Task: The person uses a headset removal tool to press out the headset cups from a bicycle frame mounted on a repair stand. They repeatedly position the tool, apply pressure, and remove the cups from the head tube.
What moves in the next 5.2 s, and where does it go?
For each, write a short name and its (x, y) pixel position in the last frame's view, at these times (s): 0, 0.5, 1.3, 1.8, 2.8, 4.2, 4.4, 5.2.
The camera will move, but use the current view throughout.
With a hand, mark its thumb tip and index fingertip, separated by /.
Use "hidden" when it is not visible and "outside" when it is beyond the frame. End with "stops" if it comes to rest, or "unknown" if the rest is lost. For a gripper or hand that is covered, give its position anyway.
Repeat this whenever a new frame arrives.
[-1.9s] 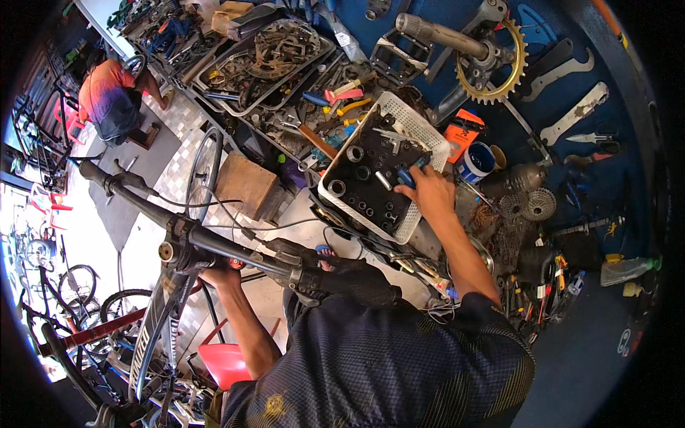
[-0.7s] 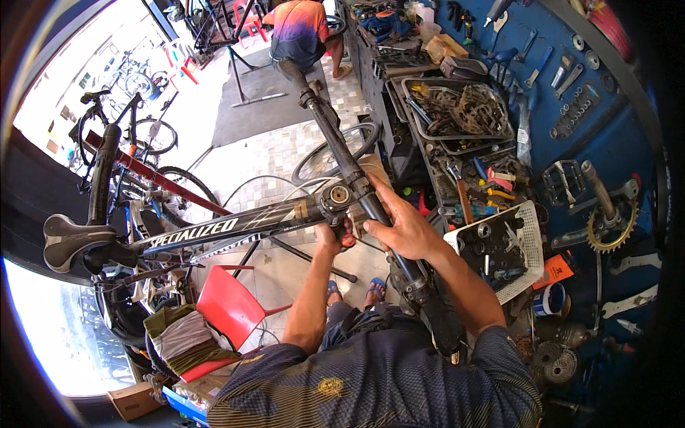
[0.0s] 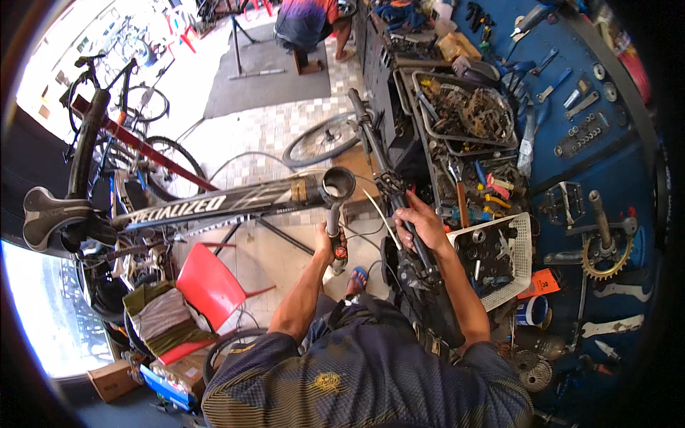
suspension fork with silver steerer tube: (337, 244) (318, 286) (268, 317) (289, 312) (340, 326) (332, 313) (298, 279) (294, 279)
black handlebar with stem and levers: (390, 187) (374, 242) (342, 232) stops
dark cleaning rag: hidden hidden (493, 329) (493, 329) (487, 376) (369, 364) (334, 325) (313, 314)
small dark headset ring: hidden hidden hidden (309, 344) hidden hidden (436, 380) hidden
left hand: (324, 220)/(340, 230) (303, 260)/(324, 278) (258, 292)/(275, 312) (304, 338)/(294, 327) (352, 357)/(345, 342) (341, 338)/(333, 328) (312, 303)/(305, 291) (301, 297)/(298, 289)
right hand: (399, 211)/(394, 199) (373, 242)/(369, 233) (283, 337)/(292, 316) (299, 357)/(304, 335) (517, 346)/(508, 347) (403, 351)/(407, 344) (448, 371)/(450, 359) unknown

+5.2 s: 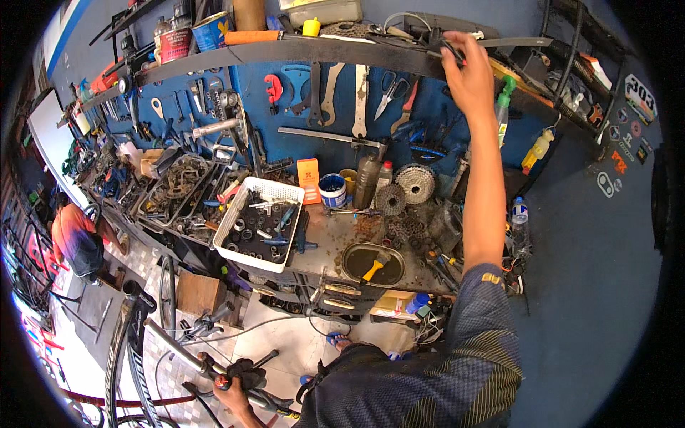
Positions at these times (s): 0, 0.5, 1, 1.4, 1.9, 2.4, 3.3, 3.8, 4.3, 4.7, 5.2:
suspension fork with silver steerer tube: (216, 373) (222, 369) (220, 372) (224, 368) (227, 373) (217, 376) (237, 366) (247, 368) (256, 371) (260, 369) (233, 364)
dark cleaning rag: (247, 374) (255, 372) (256, 371) (250, 371) (257, 380) (249, 364) (228, 358) (235, 365) (237, 357) (248, 370) (231, 361)
left hand: (234, 376)/(228, 376) (243, 375)/(233, 373) (246, 371)/(234, 376) (257, 369)/(241, 370) (260, 378)/(247, 378) (254, 382)/(240, 382) (268, 370)/(248, 369) (280, 379)/(261, 374) (290, 398)/(275, 384) (287, 405)/(275, 389) (271, 379)/(252, 371)
right hand: (445, 49)/(447, 38) (492, 34)/(495, 30) (264, 339)/(271, 343) (242, 347)/(247, 349) (261, 360)/(249, 354) (243, 332)/(244, 348) (232, 366)/(223, 353) (246, 370)/(232, 360) (243, 355)/(223, 349) (266, 367)/(236, 378) (239, 366)/(226, 350)

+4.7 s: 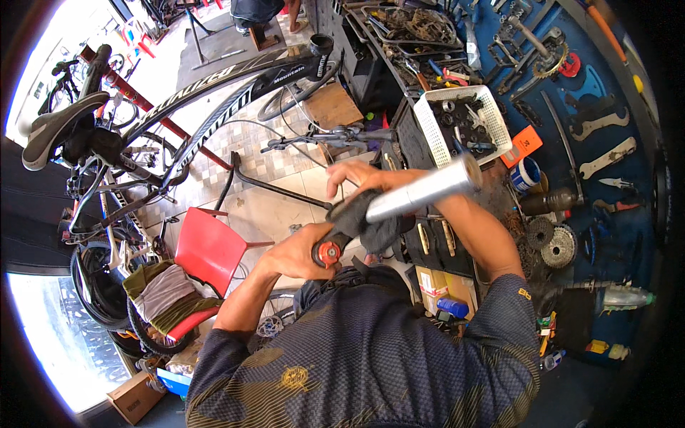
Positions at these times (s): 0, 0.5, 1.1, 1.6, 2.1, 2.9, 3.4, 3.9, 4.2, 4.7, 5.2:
suspension fork with silver steerer tube: (353, 221) (338, 192) (346, 207) (344, 226) (351, 193) (354, 190) (342, 196) (342, 175) (334, 174) (333, 195) (315, 183)
dark cleaning rag: (370, 219) (359, 194) (371, 200) (365, 210) (352, 175) (397, 131) (487, 111) (334, 157) (337, 138) (409, 102) (337, 166)
left hand: (331, 272)/(340, 249) (351, 238)/(343, 215) (344, 254)/(341, 230) (326, 274)/(338, 251) (352, 239)/(347, 217) (360, 239)/(355, 222) (347, 237)/(340, 224) (349, 220)/(342, 206) (346, 222)/(337, 206) (334, 239)/(327, 223) (320, 226)/(316, 208)
right hand: (370, 229)/(336, 208) (345, 201)/(353, 177) (375, 208)/(362, 172) (370, 221)/(343, 188) (348, 193)/(346, 181) (387, 107)/(387, 107) (556, 80)/(528, 83) (324, 167)/(327, 159) (326, 135)/(332, 135) (465, 53)/(432, 60) (324, 168)/(330, 166)

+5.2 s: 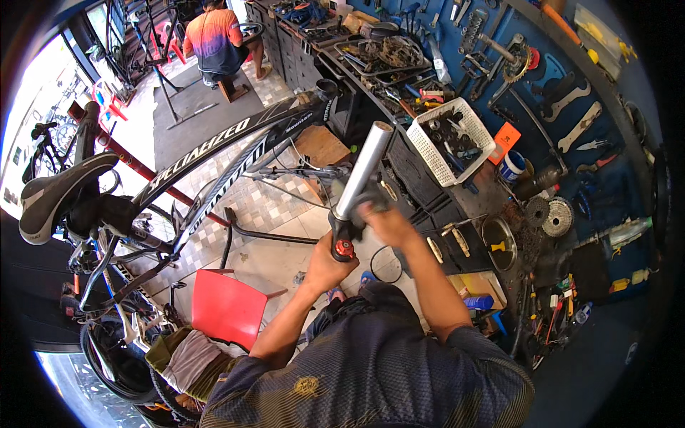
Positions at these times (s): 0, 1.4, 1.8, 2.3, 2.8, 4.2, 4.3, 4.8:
suspension fork with silver steerer tube: (341, 221) (370, 185) (374, 185) (334, 202) (323, 191) (267, 225) (250, 233) (234, 238)
dark cleaning rag: (362, 201) (392, 166) (389, 170) (354, 192) (325, 162) (419, 60) (394, 72) (332, 104)
left hand: (355, 260)/(347, 244) (393, 224)/(379, 213) (381, 226)/(371, 214) (339, 247)/(330, 233) (343, 227)/(328, 212) (293, 116)/(292, 106) (273, 104)/(268, 96) (261, 112)/(246, 132)
right hand: (353, 205)/(352, 203) (388, 182)/(375, 160) (391, 178)/(373, 169) (348, 195)/(333, 181) (314, 168)/(325, 156) (430, 44)/(418, 42) (399, 61)/(393, 61) (338, 104)/(318, 88)

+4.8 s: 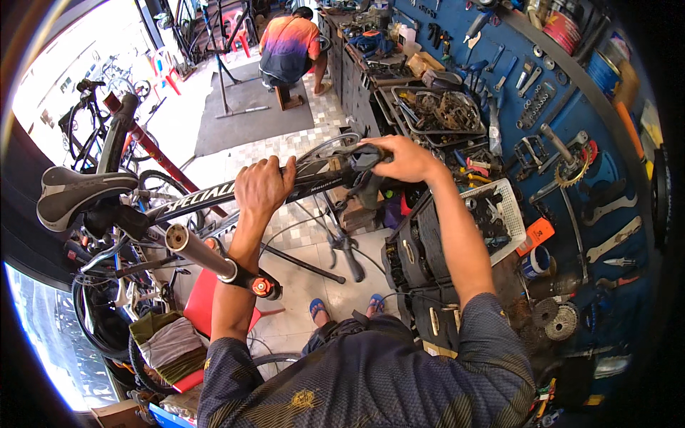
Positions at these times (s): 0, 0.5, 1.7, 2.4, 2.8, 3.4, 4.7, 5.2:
suspension fork with silver steerer tube: (236, 275) (239, 273) (256, 277) (253, 278) (243, 276) (242, 280) (227, 276) (223, 274)
dark cleaning rag: (366, 169) (366, 171) (375, 166) (384, 181) (374, 176) (373, 168) (324, 206) (344, 214)
left hand: (291, 160)/(273, 175) (290, 160)/(279, 174) (288, 161)/(282, 173) (289, 164)/(283, 175) (288, 165)/(283, 176) (284, 165)/(278, 174) (272, 165)/(265, 178) (276, 164)/(268, 177)
right hand: (372, 172)/(357, 148) (376, 149)/(371, 142) (383, 158)/(375, 156) (378, 156)/(376, 166) (393, 173)/(378, 170) (383, 157)/(370, 159) (327, 202)/(330, 194) (360, 187)/(356, 198)

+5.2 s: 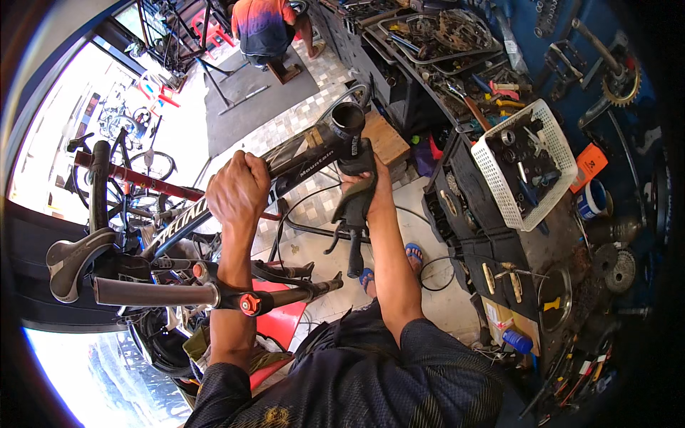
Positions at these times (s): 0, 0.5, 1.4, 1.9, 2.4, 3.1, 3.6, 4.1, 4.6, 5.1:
suspension fork with silver steerer tube: (225, 295) (226, 300) (261, 274) (253, 272) (243, 299) (266, 296) (252, 291) (238, 285) (242, 288) (246, 294)
dark cleaning rag: (356, 184) (346, 186) (385, 189) (333, 162) (433, 101) (385, 126) (541, 168) (617, 254) (559, 214) (548, 224)
black Specialized bicycle frame: (225, 198) (227, 198) (242, 190) (234, 186) (232, 195) (235, 196) (231, 199) (243, 176) (236, 173) (219, 191)
left hand: (249, 155)/(246, 171) (247, 159)/(244, 173) (241, 175)/(242, 188) (242, 168)/(243, 181) (254, 165)/(252, 174) (262, 152)/(262, 165) (261, 154)/(260, 165) (250, 147)/(244, 160) (240, 152)/(231, 153) (230, 161)/(226, 174)
right hand: (367, 147)/(366, 162) (359, 160)/(344, 181) (374, 190)/(368, 172) (345, 158)/(337, 134) (404, 118)/(388, 84) (402, 119)/(405, 115) (567, 217)/(564, 194) (608, 270)/(618, 254) (568, 228)/(581, 209) (573, 203)/(586, 201)

